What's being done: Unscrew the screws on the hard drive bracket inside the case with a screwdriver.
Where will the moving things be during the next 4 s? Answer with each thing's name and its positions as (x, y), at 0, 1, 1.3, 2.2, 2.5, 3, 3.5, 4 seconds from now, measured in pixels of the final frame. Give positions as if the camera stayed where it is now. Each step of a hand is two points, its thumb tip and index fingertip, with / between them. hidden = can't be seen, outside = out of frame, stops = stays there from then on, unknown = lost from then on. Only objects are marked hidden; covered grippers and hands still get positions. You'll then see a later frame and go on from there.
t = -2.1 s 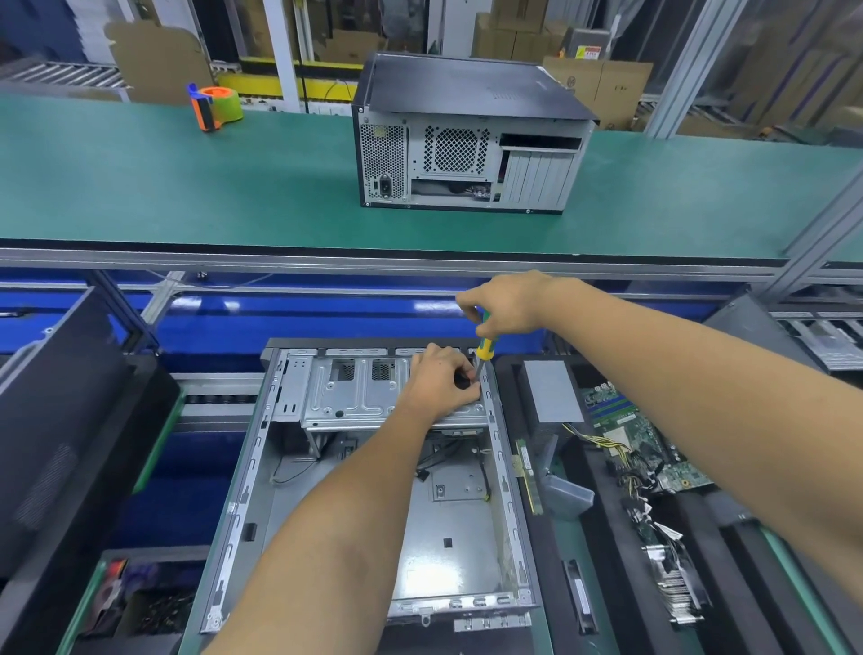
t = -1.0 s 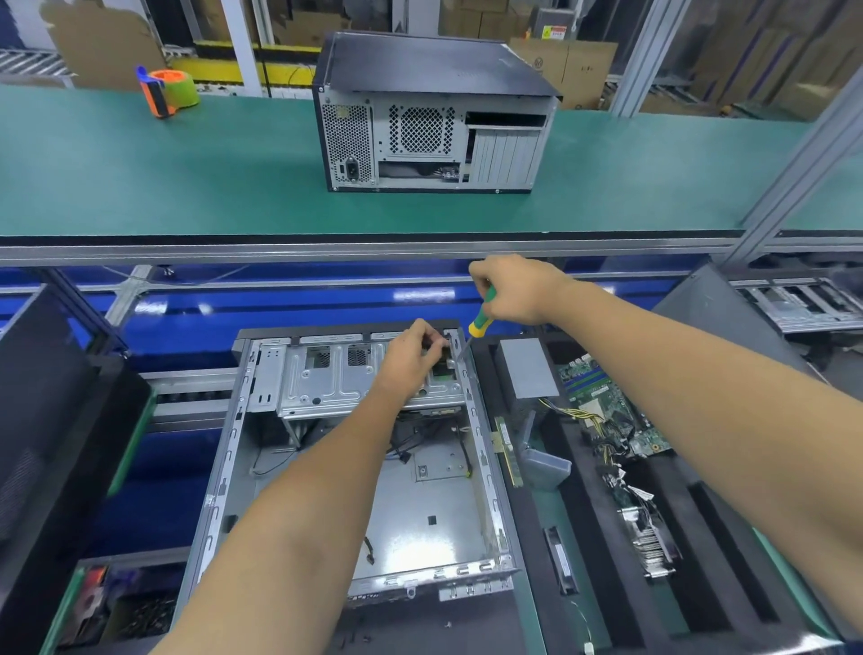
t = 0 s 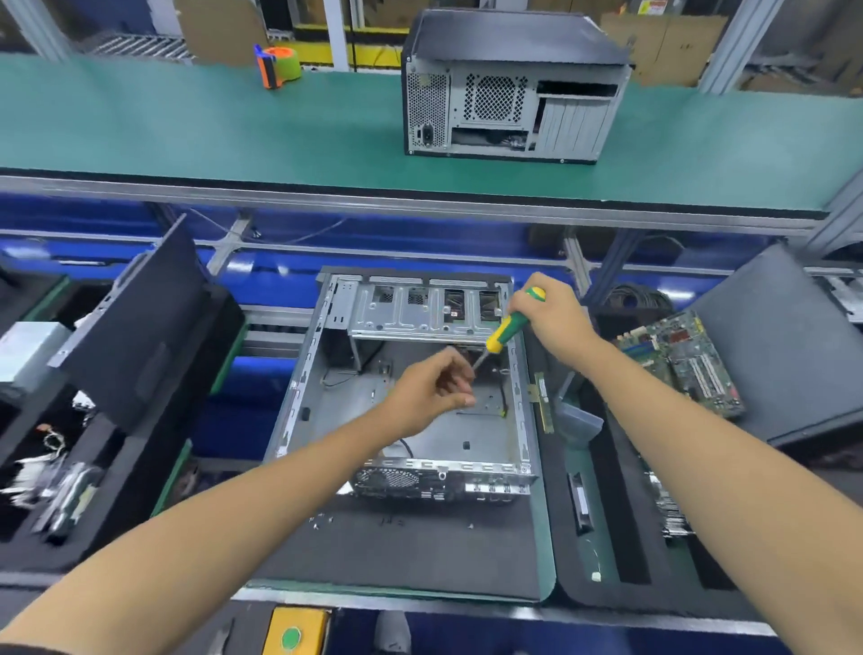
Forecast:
green and yellow screwdriver: (499, 339) (502, 351) (515, 309) (510, 286) stops
small silver screw: (471, 377) hidden hidden hidden (468, 517) stops
left hand: (472, 399)/(467, 380) (457, 517)/(473, 517) (503, 534)/(491, 516) (502, 320)/(502, 316) (501, 318)/(498, 317) (502, 316)/(495, 317) (507, 322)/(496, 320) (505, 330)/(497, 325)
right hand: (509, 306)/(520, 313) (500, 313)/(513, 318) (519, 269)/(538, 273) (508, 249)/(526, 250) (504, 251)/(522, 250) (498, 257)/(512, 253) (497, 270)/(500, 263) (521, 286)/(502, 284)

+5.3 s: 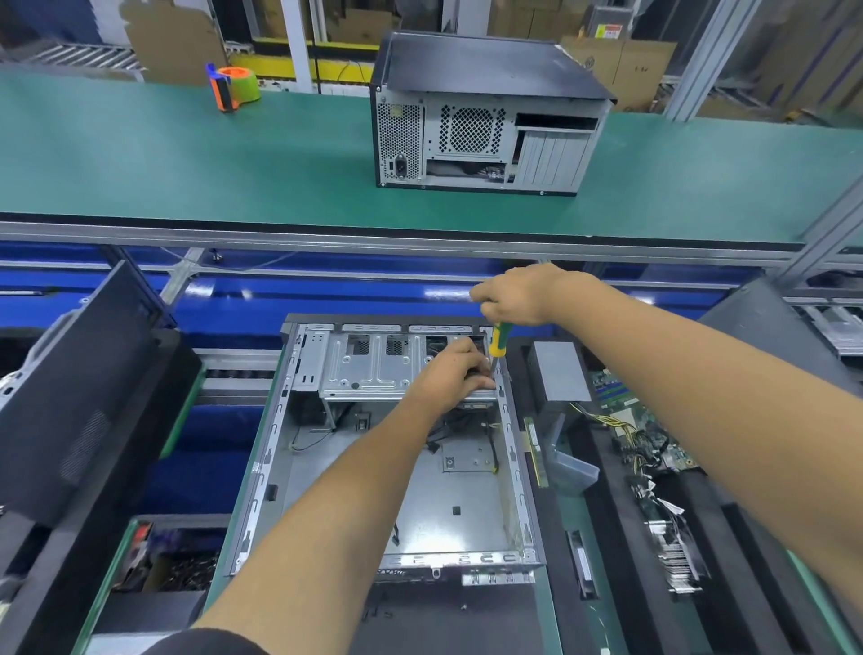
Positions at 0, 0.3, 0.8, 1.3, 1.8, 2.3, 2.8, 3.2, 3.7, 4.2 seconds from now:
right hand: (488, 305)/(497, 311) (497, 327)/(486, 325) (499, 330)/(489, 339) (497, 325)/(487, 329) (506, 319)/(492, 333) (509, 325)/(497, 331) (507, 338)/(497, 333) (503, 321)/(499, 320) (503, 317)/(488, 332) (493, 310)/(496, 308)

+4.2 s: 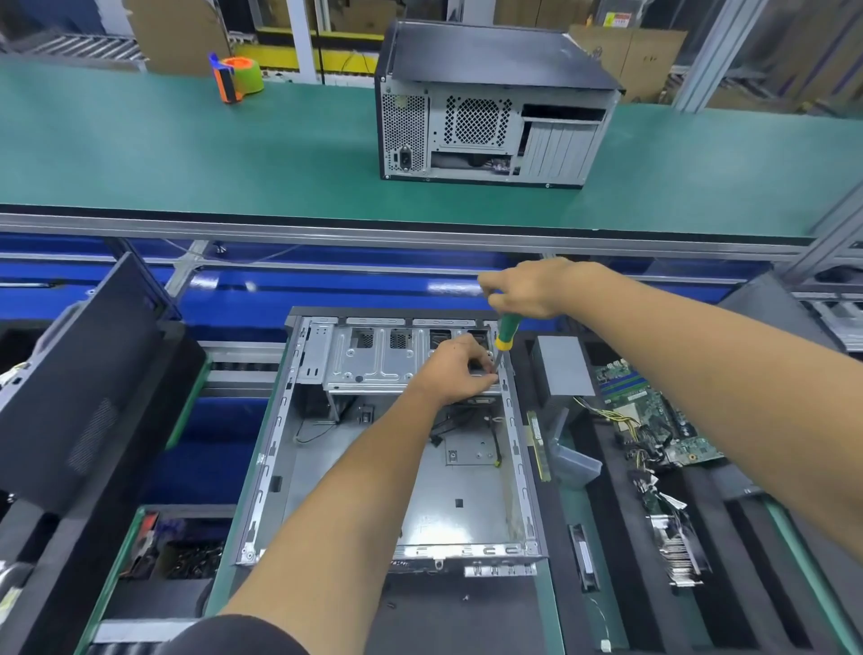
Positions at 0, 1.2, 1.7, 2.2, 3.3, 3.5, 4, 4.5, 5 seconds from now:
left hand: (493, 376)/(489, 373) (493, 377)/(488, 373) (493, 376)/(487, 372) (494, 376)/(489, 372) (478, 350)/(478, 349) (482, 353)/(481, 352) (489, 374)/(489, 373) (485, 364)/(481, 367) (483, 364)/(484, 365)
right hand: (496, 304)/(500, 302) (506, 320)/(492, 304) (492, 313)/(505, 306) (499, 314)/(505, 305) (544, 341)/(546, 345) (533, 351)/(525, 352) (525, 353)/(520, 357) stops

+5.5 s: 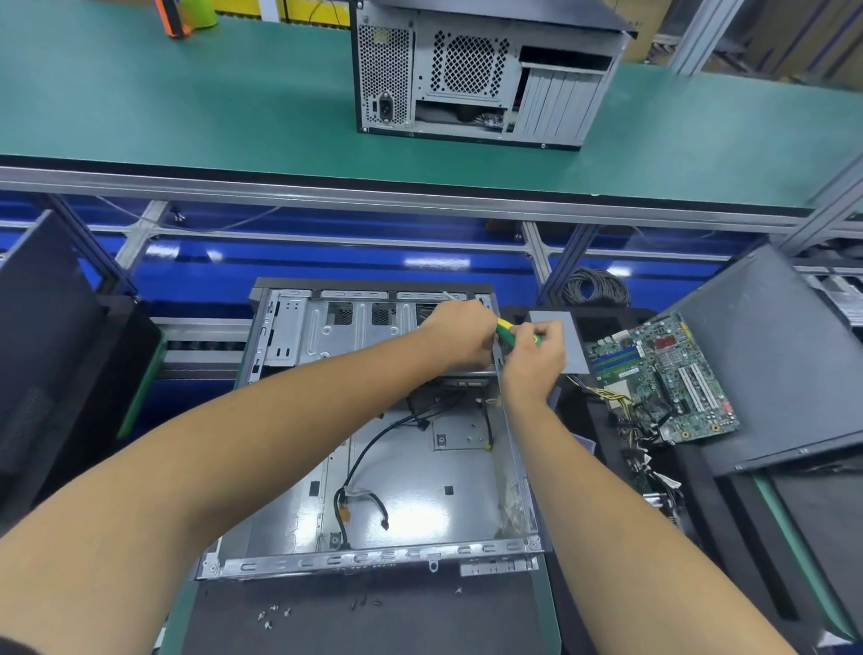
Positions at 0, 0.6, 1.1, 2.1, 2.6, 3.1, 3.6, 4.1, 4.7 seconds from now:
green and yellow screwdriver: (504, 328) (504, 327) (505, 327) (504, 328) (504, 327) (506, 328) (496, 323) (490, 321) (483, 371)
left hand: (481, 345)/(475, 344) (483, 342)/(478, 345) (482, 346)/(476, 347) (475, 343)/(473, 348) (478, 346)/(478, 347) (479, 351)/(474, 351) (476, 344)/(477, 343) (443, 351)/(444, 339) (468, 422)/(459, 418)
right hand: (523, 328)/(522, 335) (527, 331)/(524, 337) (527, 330)/(524, 337) (524, 329)/(522, 337) (525, 330)/(524, 336) (527, 330)/(525, 337) (525, 328)/(524, 336) (514, 329)/(521, 330) (480, 410)/(504, 401)

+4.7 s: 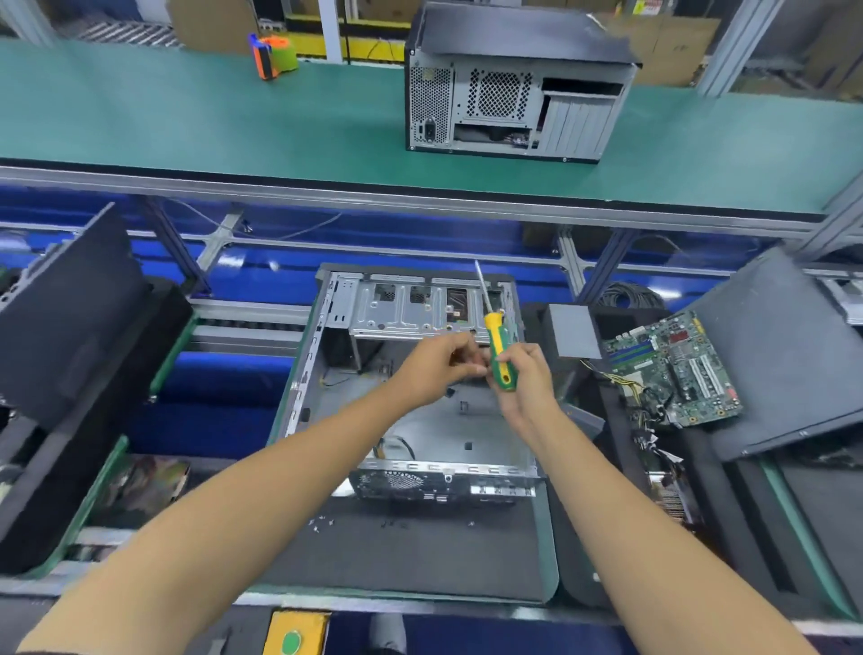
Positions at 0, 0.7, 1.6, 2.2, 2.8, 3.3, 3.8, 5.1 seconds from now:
green and yellow screwdriver: (495, 331) (531, 393) (523, 370) (510, 342) (520, 349) (518, 352) (517, 351) (469, 276)
left hand: (482, 373)/(474, 366) (480, 532)/(476, 520) (497, 516)/(486, 510) (457, 379)/(450, 379) (464, 337)/(446, 345) (461, 347)/(453, 351) (460, 350)/(442, 349) (438, 301)/(436, 288)
right hand: (492, 363)/(511, 355) (523, 424)/(522, 404) (515, 386)/(515, 384) (499, 356)/(508, 350) (513, 362)/(511, 346) (513, 366)/(509, 350) (513, 366)/(510, 350) (477, 279)/(484, 274)

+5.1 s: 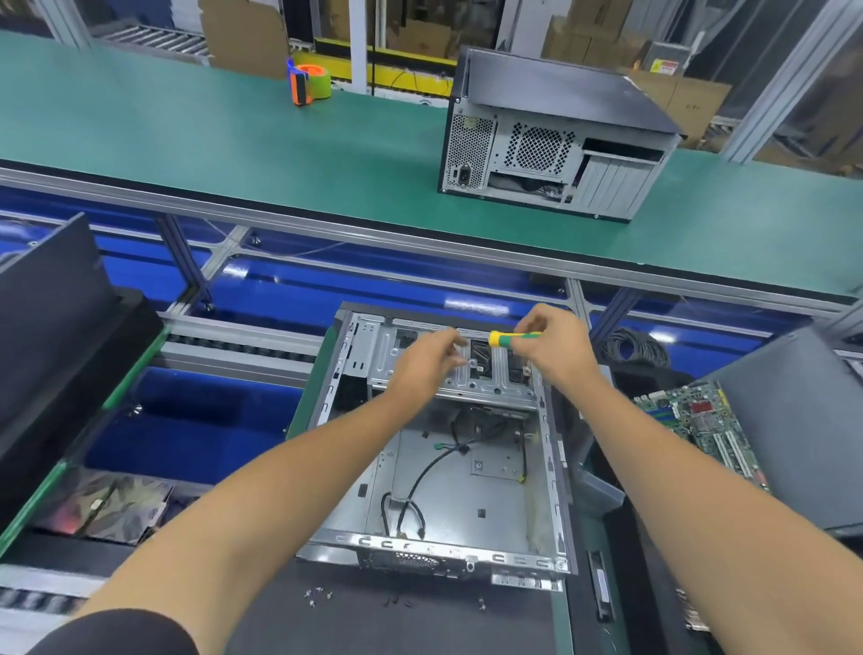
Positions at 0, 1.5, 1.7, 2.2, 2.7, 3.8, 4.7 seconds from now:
green and yellow screwdriver: (503, 339) (483, 342) (480, 344) (490, 345) (487, 347) (480, 351) (488, 351)
left hand: (464, 359)/(462, 344) (477, 376)/(475, 371) (480, 379)/(473, 372) (484, 381)/(474, 373) (484, 385)/(472, 376) (482, 391)/(469, 383) (483, 392)/(470, 379)
right hand: (510, 342)/(519, 339) (477, 316)/(491, 317) (482, 325)/(483, 321) (486, 310)/(506, 318) (501, 323)/(498, 319) (490, 339)/(482, 336) (486, 331)/(491, 324)

